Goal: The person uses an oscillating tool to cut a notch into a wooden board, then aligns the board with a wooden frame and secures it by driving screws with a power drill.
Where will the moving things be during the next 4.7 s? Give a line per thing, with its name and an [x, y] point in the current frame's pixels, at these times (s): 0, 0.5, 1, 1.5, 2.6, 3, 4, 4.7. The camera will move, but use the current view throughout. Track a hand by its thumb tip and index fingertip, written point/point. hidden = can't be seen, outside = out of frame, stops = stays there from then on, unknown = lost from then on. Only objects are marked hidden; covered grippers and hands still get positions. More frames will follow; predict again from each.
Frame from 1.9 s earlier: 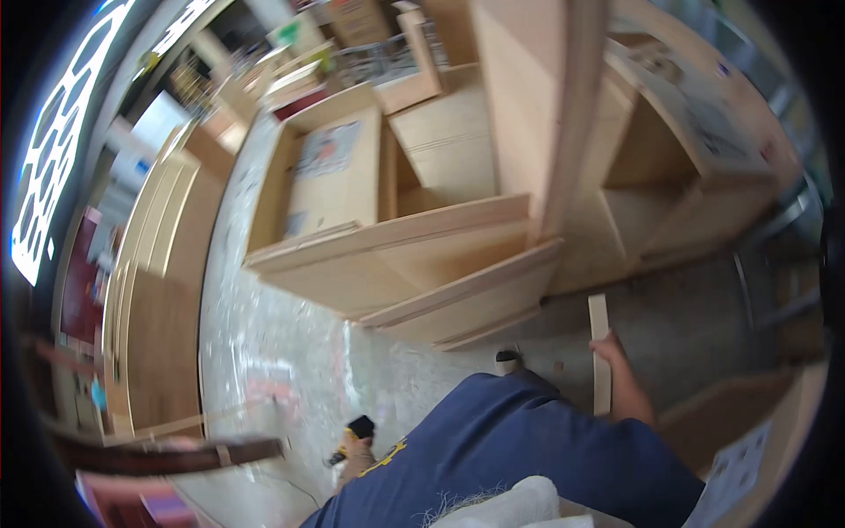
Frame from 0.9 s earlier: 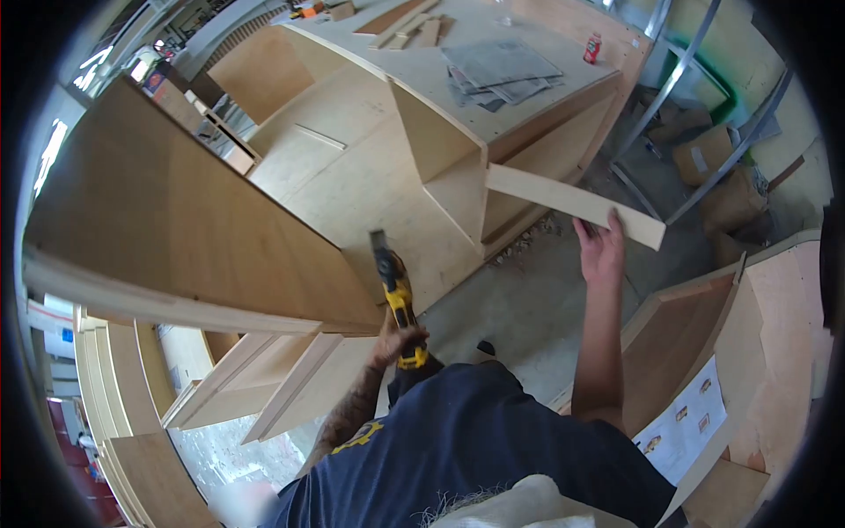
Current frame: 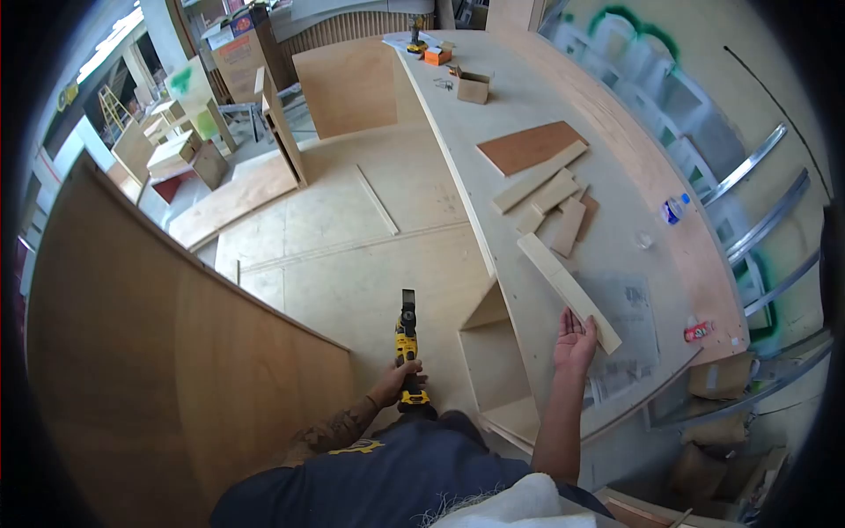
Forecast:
yellow and black oscillating tool: [408, 350] [381, 266] [336, 236] [323, 205] [351, 156] [364, 105] [427, 108] [430, 109]
long pale plywood strip: [568, 292] [547, 188] [550, 185] [548, 199] [503, 144] [479, 119] [488, 127] [488, 126]
short flat plywood scrap: [554, 191] [554, 191] [554, 191] hidden [491, 145] [485, 127] stops
left hand: [415, 354]/[415, 359] [385, 255]/[386, 271] [341, 230]/[342, 240] [331, 199]/[328, 210] [355, 156]/[352, 165] [365, 109]/[365, 111] [423, 114]/[437, 96] [427, 115]/[440, 98]
right hand: [591, 313]/[579, 305] [579, 222]/[563, 216] [571, 194]/[571, 201] [556, 222]/[564, 219] [503, 144]/[500, 146] [479, 122]/[491, 128] stops

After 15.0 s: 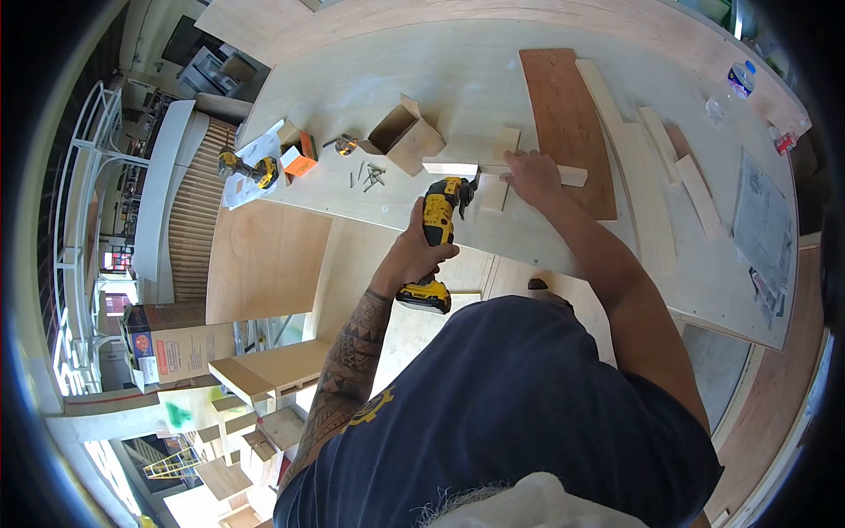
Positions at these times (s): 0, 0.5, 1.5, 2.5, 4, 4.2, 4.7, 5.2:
yellow and black oscillating tool: [437, 232] [439, 228] [440, 227] [440, 228] [436, 213] [429, 214] [387, 274] [383, 282]
long pale plywood strip: [504, 168] [505, 166] [504, 168] [505, 167] [534, 169] [533, 169] [573, 136] [559, 134]
small plywood block: hidden hidden hidden hidden [459, 147] [459, 147] [459, 147] [469, 126]
left hand: [453, 248]/[417, 200] [456, 243]/[420, 196] [457, 241]/[421, 196] [457, 243]/[420, 196] [457, 229]/[417, 183] [451, 231]/[407, 189] [411, 291]/[366, 258] [407, 297]/[355, 260]
right hand: [504, 174]/[513, 162] [504, 175]/[514, 160] [505, 175]/[514, 163] [504, 173]/[513, 159] [505, 176]/[513, 161] [505, 175]/[513, 159] [506, 123]/[513, 94] [457, 120]/[461, 119]

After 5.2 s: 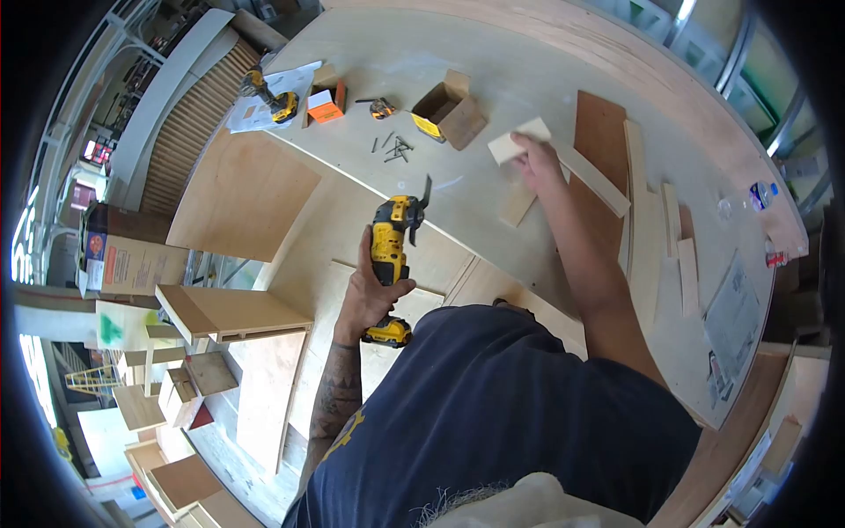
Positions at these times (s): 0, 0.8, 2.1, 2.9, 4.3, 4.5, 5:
yellow and black oscillating tool: [389, 257] [435, 216] [493, 157] [493, 157] hidden hidden hidden
small plywood block: [519, 140] [517, 177] [484, 253] [240, 311] [158, 307] [160, 301] [164, 297]
left hand: [411, 279]/[367, 226] [452, 239]/[411, 178] [458, 195]/[435, 169] [254, 321]/[239, 310] [157, 308]/[158, 309] [161, 300]/[162, 301] [166, 300]/[164, 298]
right hand: [509, 129]/[510, 129] [517, 168]/[519, 163] [480, 252]/[476, 238] [247, 315]/[242, 299] [165, 267]/[165, 267] [163, 272]/[163, 272] [167, 282]/[164, 283]

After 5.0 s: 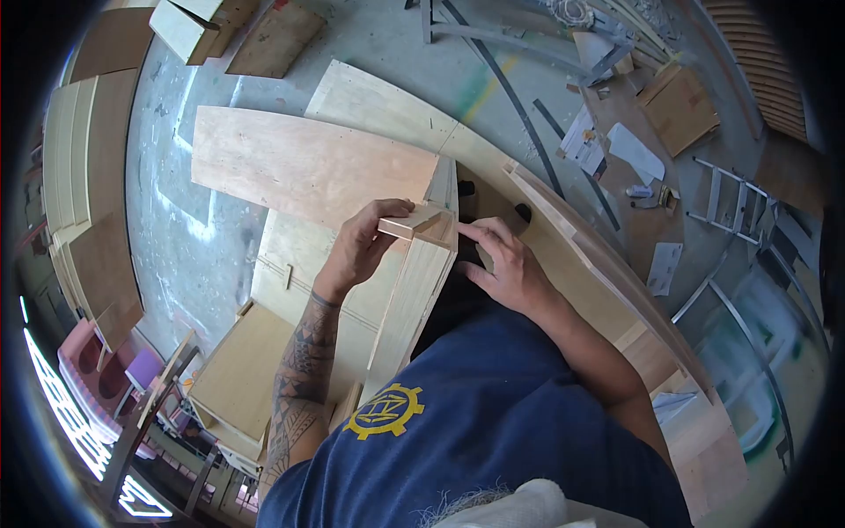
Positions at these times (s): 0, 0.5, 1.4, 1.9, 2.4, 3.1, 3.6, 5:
small plywood block: [411, 222] [414, 216] [434, 226] [438, 231] stops
left hand: [402, 229]/[405, 209] [402, 225]/[410, 202] [411, 239]/[427, 222] [419, 228]/[440, 214] [432, 231]/[447, 217] [436, 231]/[453, 207] [440, 235]/[458, 216] [442, 236]/[456, 217]
right hand: [465, 264]/[464, 223] [451, 276]/[453, 211] [440, 268]/[463, 213] [445, 278]/[458, 219] stops

